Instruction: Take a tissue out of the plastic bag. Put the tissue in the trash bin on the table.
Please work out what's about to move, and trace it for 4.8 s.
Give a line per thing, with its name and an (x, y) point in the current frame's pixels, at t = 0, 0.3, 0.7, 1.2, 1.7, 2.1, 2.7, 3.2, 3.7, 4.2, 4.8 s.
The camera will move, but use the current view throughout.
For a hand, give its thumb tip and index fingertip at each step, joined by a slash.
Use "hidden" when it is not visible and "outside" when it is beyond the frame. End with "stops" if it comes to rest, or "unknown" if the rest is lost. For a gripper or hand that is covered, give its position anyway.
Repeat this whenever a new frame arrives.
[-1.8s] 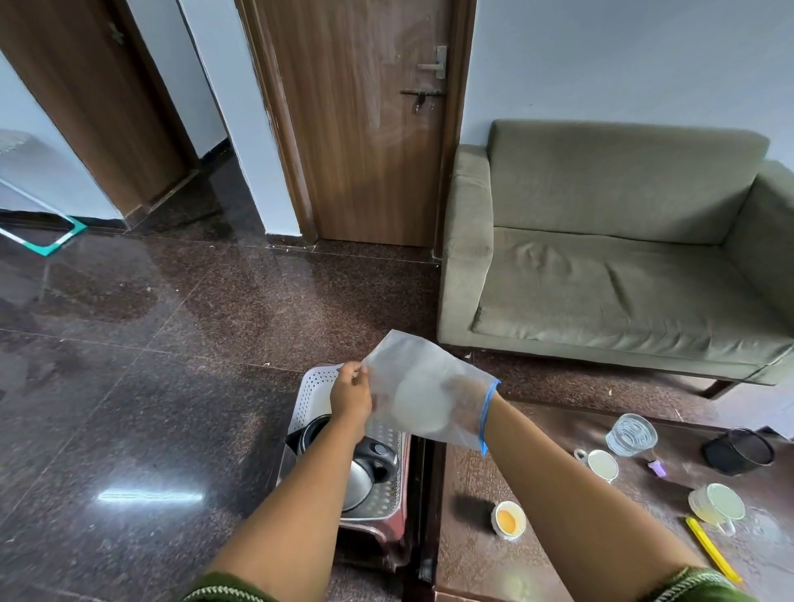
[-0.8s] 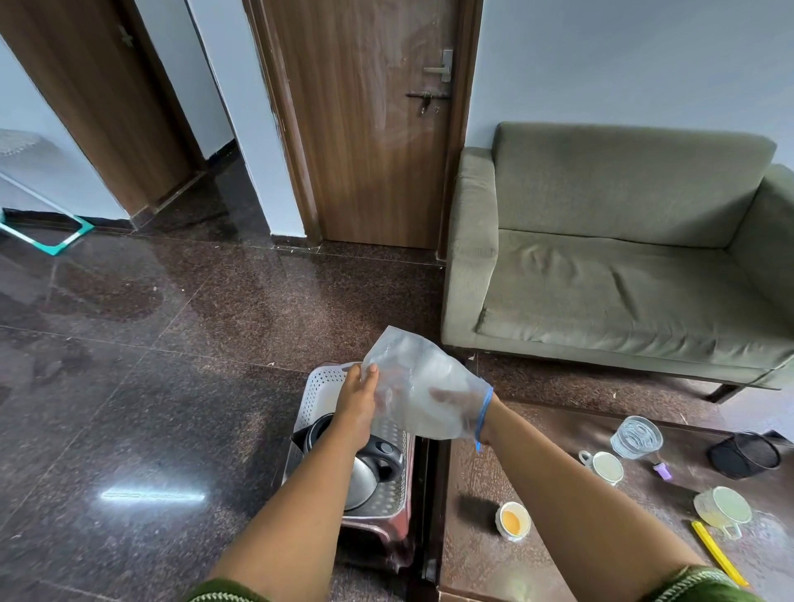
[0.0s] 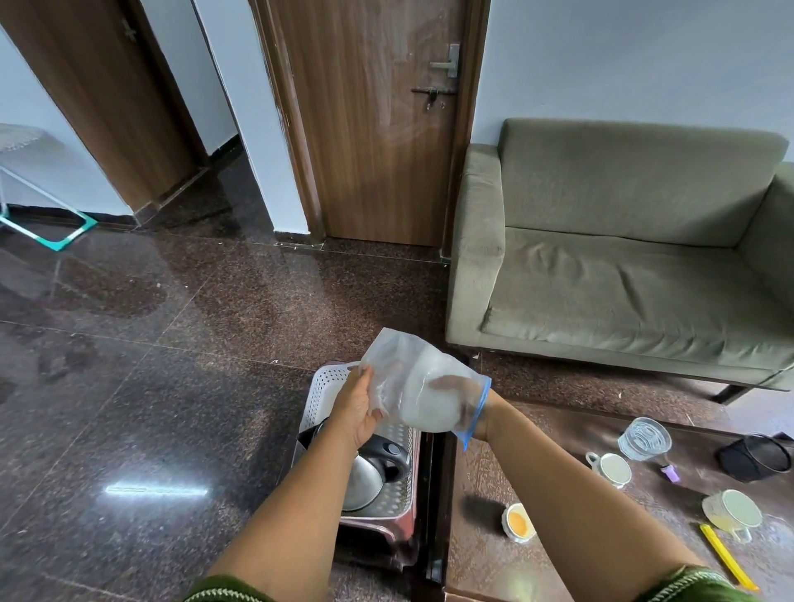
clear plastic zip bag with blue seal: (422, 385) (411, 390) (399, 386) (375, 387) (362, 412) (365, 404) (358, 419) (359, 404) stops
white tissue: (429, 395) (440, 399) (488, 392) (454, 377) (417, 385) (386, 396) (373, 406) (450, 369) (593, 412) outside outside
left hand: (371, 364)/(382, 362) (376, 370)/(363, 373) (381, 374)/(363, 363) (345, 371)/(336, 366) (338, 405)/(320, 394) (358, 409)/(347, 392) (339, 420)/(347, 396) (455, 359)/(449, 365) (583, 400)/(596, 406) outside/(791, 481) outside
right hand: (425, 386)/(419, 375) (462, 385)/(441, 382) (502, 391)/(508, 397) (467, 376)/(473, 359) (428, 384)/(431, 369) (395, 413)/(379, 412) (396, 408)/(371, 387) (452, 369)/(444, 366) (579, 414)/(583, 406) (793, 503)/(766, 484) outside

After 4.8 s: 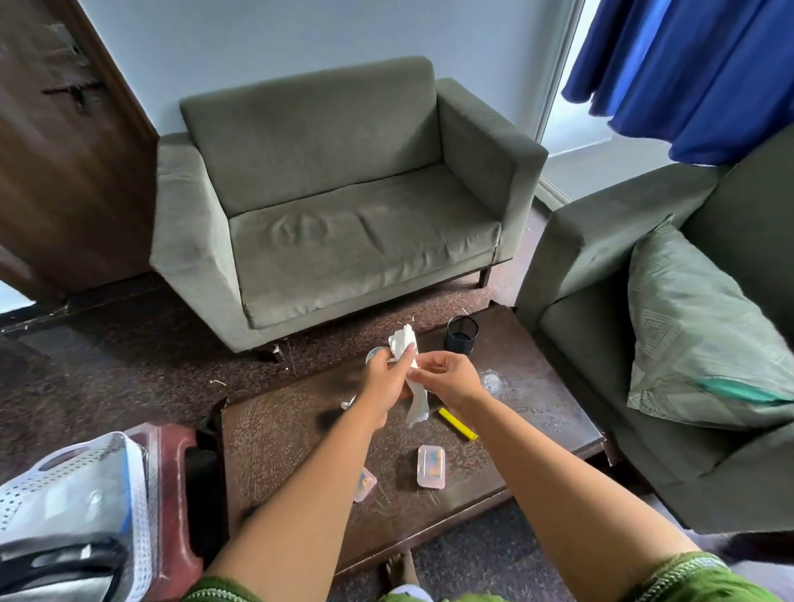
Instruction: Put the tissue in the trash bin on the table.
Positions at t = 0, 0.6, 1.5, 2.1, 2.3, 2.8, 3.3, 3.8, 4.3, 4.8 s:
white tissue: (409, 366) (425, 327) (465, 311) (466, 313) (466, 317) (468, 313) (463, 325) stops
left hand: (414, 348)/(412, 354) (418, 315)/(417, 321) (455, 308)/(453, 303) (459, 319)/(455, 315) (460, 326)/(457, 319) (463, 323)/(456, 312) (449, 321)/(451, 317) (446, 316)/(451, 319) (455, 330)/(448, 318) (454, 336)/(441, 323)
right hand: (404, 372)/(411, 365) (428, 329)/(432, 332) (476, 317)/(468, 311) (476, 326)/(473, 322) (473, 330)/(471, 324) (469, 318)/(475, 308) (472, 325)/(468, 321) (476, 321)/(468, 320) (476, 327)/(472, 321) (475, 330)/(473, 317)

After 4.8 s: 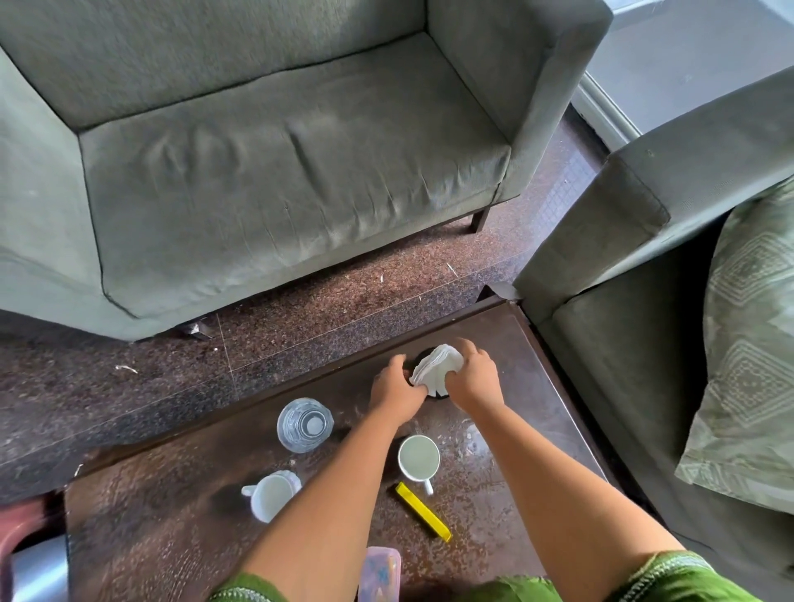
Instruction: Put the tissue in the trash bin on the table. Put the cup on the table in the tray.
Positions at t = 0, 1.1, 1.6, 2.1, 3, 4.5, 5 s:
small white cup: (273, 496) (273, 496) (273, 496) (272, 497) (148, 572) outside outside
left hand: (423, 385)/(405, 354) outside/(180, 591) outside (195, 600)/(176, 557) outside/(114, 585) outside outside
right hand: (459, 375)/(458, 344) outside/(316, 543) outside (251, 554)/(277, 497) outside/(130, 564) outside outside

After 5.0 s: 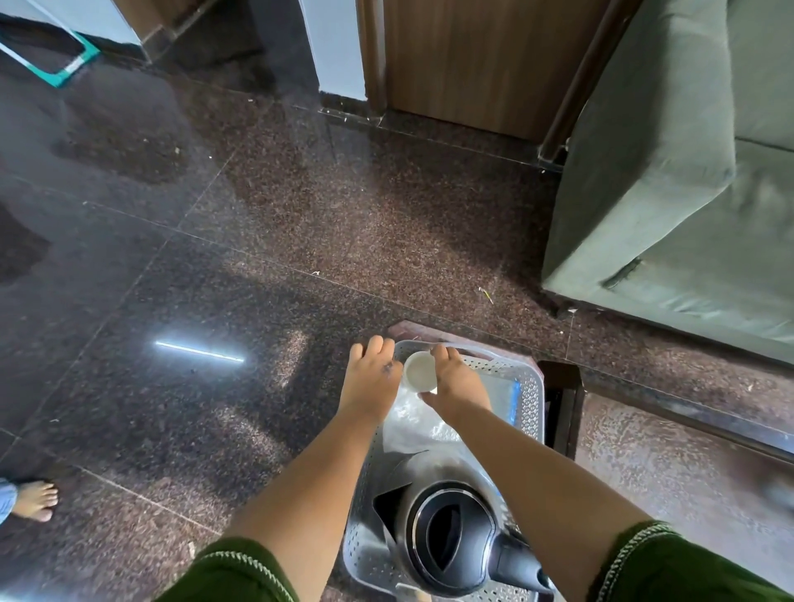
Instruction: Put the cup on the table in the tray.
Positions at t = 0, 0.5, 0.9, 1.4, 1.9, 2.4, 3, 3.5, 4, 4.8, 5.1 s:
pale green mug: outside outside outside outside outside outside outside (565, 404) (473, 381) (465, 383) (465, 382)
left hand: (381, 379)/(383, 385) (437, 378)/(423, 352) (679, 459)/(666, 409) outside outside outside outside (606, 469)/(576, 409) (484, 409)/(461, 361) (462, 412)/(447, 370) (486, 397)/(465, 353)
right hand: (421, 394)/(433, 360) (480, 393)/(505, 363) (744, 516)/(787, 501) outside outside outside outside (630, 459)/(612, 420) (510, 398)/(497, 361) (509, 400)/(488, 356) (524, 399)/(525, 364)

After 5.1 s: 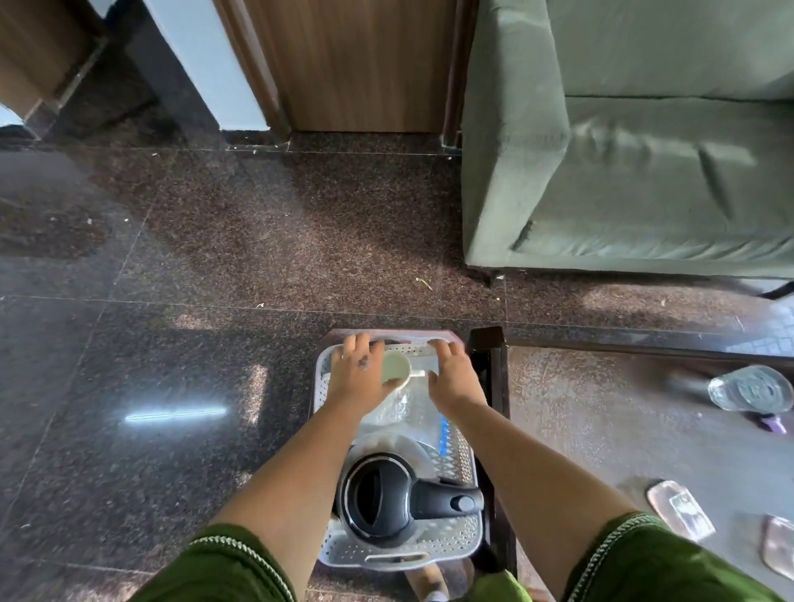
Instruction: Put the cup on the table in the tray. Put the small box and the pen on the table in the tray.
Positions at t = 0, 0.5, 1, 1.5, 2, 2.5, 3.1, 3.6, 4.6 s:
small white cup of yellow tea: (585, 508) (585, 508) (585, 508) (585, 508) (593, 509) (588, 502) (528, 400) (450, 371) (434, 369)
left hand: (404, 376)/(381, 344) (588, 429)/(566, 377) (760, 575)/(749, 526) (714, 544)/(725, 491) (619, 497)/(594, 485) (595, 500)/(589, 500) (550, 429)/(529, 391) (445, 389)/(438, 347) (390, 376)/(407, 340)
right hand: (437, 369)/(433, 339) (610, 421)/(618, 393) (793, 562)/outside (784, 565)/outside (645, 530)/(628, 509) (634, 521)/(612, 496) (567, 408)/(544, 389) (472, 374)/(471, 368) (448, 370)/(449, 367)

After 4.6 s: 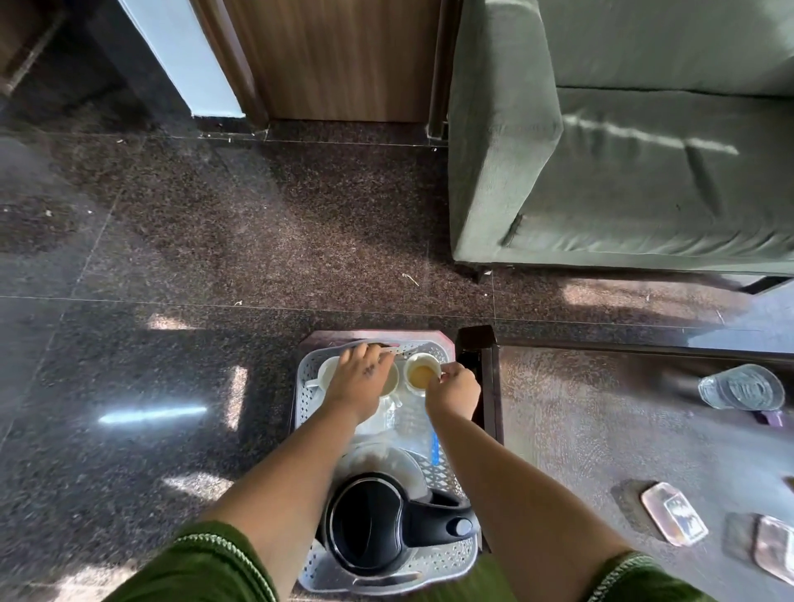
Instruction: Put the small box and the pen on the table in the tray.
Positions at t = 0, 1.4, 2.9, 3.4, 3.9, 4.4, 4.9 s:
small pink plastic box: (674, 514) (671, 504) (602, 400) (395, 381) (342, 421) (344, 422) (352, 427)
left hand: (375, 383)/(393, 344) (686, 520)/(656, 468) (619, 417)/(612, 410) (373, 376)/(354, 369) (312, 451)/(321, 408) (339, 445)/(315, 409) (345, 397)/(338, 394)
right hand: (437, 375)/(437, 372) (729, 522)/(735, 510) (634, 396)/(613, 408) (412, 380)/(422, 382) (365, 413)/(373, 405) (376, 429)/(362, 425) (429, 411)/(425, 411)

